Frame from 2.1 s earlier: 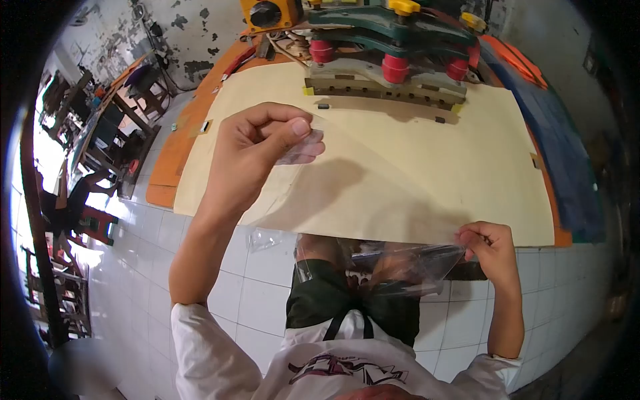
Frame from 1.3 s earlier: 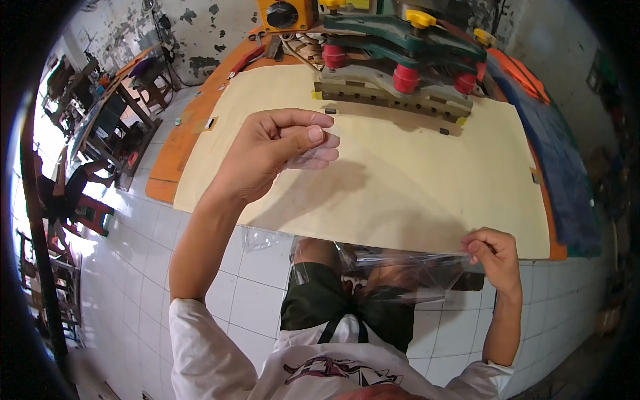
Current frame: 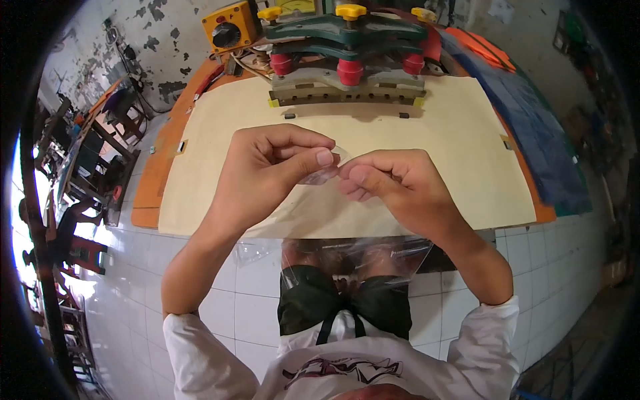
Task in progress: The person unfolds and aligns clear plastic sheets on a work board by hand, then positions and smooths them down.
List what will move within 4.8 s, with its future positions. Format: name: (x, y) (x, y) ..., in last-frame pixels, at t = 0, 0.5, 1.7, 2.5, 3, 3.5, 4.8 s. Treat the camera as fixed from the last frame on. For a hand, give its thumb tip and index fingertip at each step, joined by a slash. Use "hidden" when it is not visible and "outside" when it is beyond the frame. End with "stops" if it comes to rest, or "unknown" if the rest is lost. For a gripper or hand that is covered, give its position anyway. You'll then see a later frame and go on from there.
clear plastic sheet: (340, 225) (334, 228) (317, 210) (343, 216) stops
left hand: (326, 153)/(328, 144) (315, 155)/(321, 151) (240, 101)/(251, 99) (188, 115)/(203, 103) (184, 112)/(200, 99) (173, 117)/(192, 105) (201, 128)/(214, 122)
right hand: (353, 173)/(341, 178) (344, 178)/(334, 182) (392, 240)/(387, 233) (412, 226)/(407, 223) (408, 232)/(399, 226) (408, 218)/(403, 214) (418, 221)/(412, 205)

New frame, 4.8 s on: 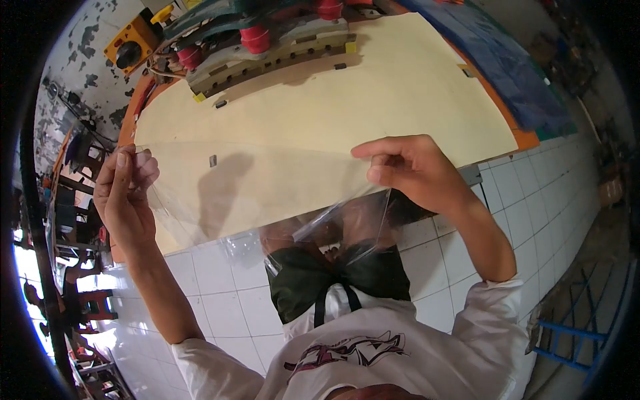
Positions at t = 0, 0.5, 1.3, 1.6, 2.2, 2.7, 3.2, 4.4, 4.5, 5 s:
clear plastic sheet: (275, 200) (268, 200) (253, 206) (252, 202) (268, 198) (263, 198) (281, 191) (298, 231) (314, 230) (340, 207)
left hand: (119, 157)/(131, 145) (109, 160)/(123, 144) (101, 152)/(114, 130) (96, 158)/(105, 139) (122, 161)/(134, 146) (155, 146)/(164, 139) (153, 147)/(158, 141) (268, 115)/(278, 104) (282, 144)/(268, 92) (271, 165)/(267, 158)
right hand: (369, 177)/(359, 160) (365, 173)/(362, 172) (354, 200)/(345, 198) (354, 179)/(354, 179) (371, 182)/(370, 178) (377, 173)/(373, 177) (379, 167)/(377, 136) (314, 159)/(309, 105) (321, 143)/(323, 124) (506, 115)/(529, 82)

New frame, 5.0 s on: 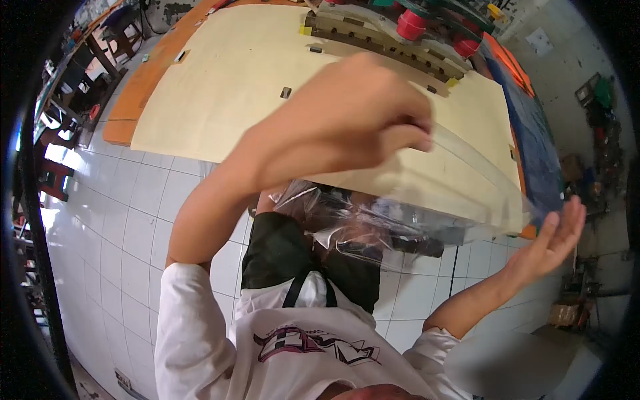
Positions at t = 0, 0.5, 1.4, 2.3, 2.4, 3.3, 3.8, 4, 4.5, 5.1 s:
clear plastic sheet: (420, 205) (447, 210) (392, 215) (404, 215) (399, 202) (459, 245) (424, 280) (422, 274) (375, 239) (375, 255)
left hand: (420, 140)/(415, 131) (424, 223)/(438, 182) (182, 189)/(205, 196) (131, 236)/(182, 180) (170, 236)/(202, 176) (409, 154)/(405, 149) (430, 225)/(438, 202) (424, 239)/(436, 198) (360, 189)/(362, 164) (347, 231)/(355, 214)
right hand: (551, 206)/(570, 194) (509, 196)/(511, 188) (559, 137)/(558, 129) (590, 160)/(584, 153) (618, 179)/(615, 171) (545, 277)/(550, 289) (449, 200)/(432, 236) (455, 183)/(428, 216) (412, 205)/(416, 189) (419, 229)/(435, 224)

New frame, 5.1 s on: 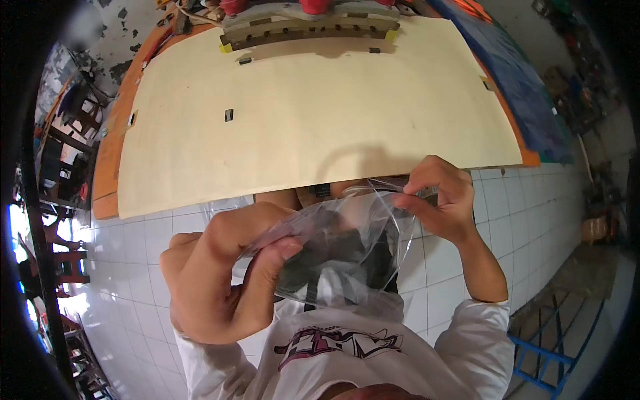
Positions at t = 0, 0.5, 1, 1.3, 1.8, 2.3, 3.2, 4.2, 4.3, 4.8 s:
clear plastic sheet: (340, 250) (357, 263) (359, 232) (363, 226) (359, 218) (366, 211) (361, 212) (319, 191) (320, 190) (336, 191)
left hand: (289, 241)/(281, 226) (287, 286)/(278, 283) (254, 174)/(255, 156) (250, 146)/(266, 150) (256, 145)/(268, 156) (257, 133)/(275, 139) (257, 130)/(271, 140) (174, 122)/(191, 125) (168, 118)/(185, 121) (145, 125)/(159, 120)
right hand: (393, 202)/(409, 191) (413, 210)/(413, 197) (460, 197)/(461, 204) (468, 178)/(465, 189) (469, 182)/(462, 183) (467, 183)/(462, 181) (469, 187)/(467, 181) (438, 163)/(438, 164) (434, 161)/(436, 162) (430, 154)/(435, 148)

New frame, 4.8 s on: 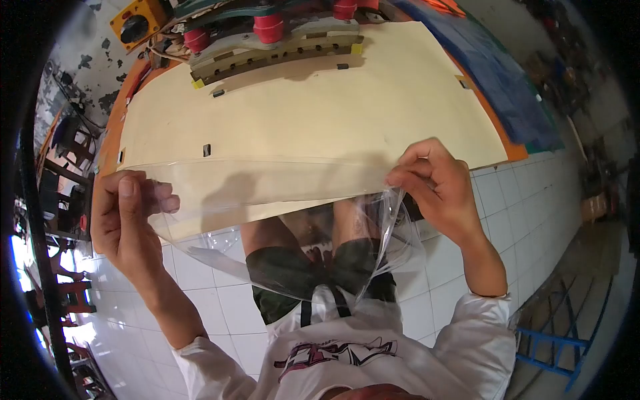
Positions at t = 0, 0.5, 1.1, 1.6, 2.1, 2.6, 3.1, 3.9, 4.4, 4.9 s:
clear plastic sheet: (295, 225) (291, 223) (296, 220) (296, 221) (278, 217) (259, 215) (311, 263) (385, 248) (294, 326) (344, 139)
left hand: (123, 180)/(135, 173) (120, 187)/(135, 186) (130, 164)/(141, 163) (132, 163)/(142, 162) (133, 165)/(145, 165) (141, 158)/(154, 162) (268, 134)/(259, 123) (229, 131)/(241, 139) unknown
right hand: (395, 172)/(400, 164) (386, 177)/(385, 168) (384, 179)/(374, 166) (386, 184)/(376, 161) (384, 176)/(378, 168) (388, 161)/(386, 167) (414, 172)/(414, 153) (561, 208)/(564, 200) unknown

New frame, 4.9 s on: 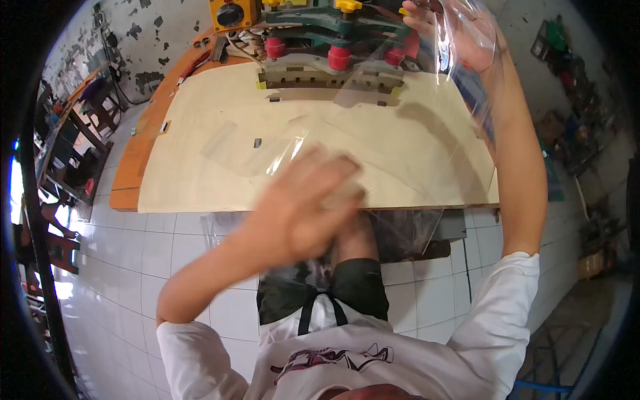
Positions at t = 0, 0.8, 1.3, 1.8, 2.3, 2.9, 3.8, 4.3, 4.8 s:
clear plastic sheet: (385, 155) (322, 187) (333, 165) (325, 157) (345, 124) (340, 94) (318, 164) (307, 167) (306, 167)
left hand: (334, 211)/(350, 190) (366, 231)/(376, 200) (304, 221)/(312, 196) (320, 121)/(294, 111) (268, 30)/(255, 30) outside (215, 104)/(206, 103) (351, 209)/(397, 263) (360, 168)/(396, 250)
right hand: outside (371, 159)/(371, 153) (407, 136)/(407, 139) (385, 125)/(391, 118) (483, 63)/(477, 63) (550, 33)/(541, 34) (403, 117)/(409, 130) stops

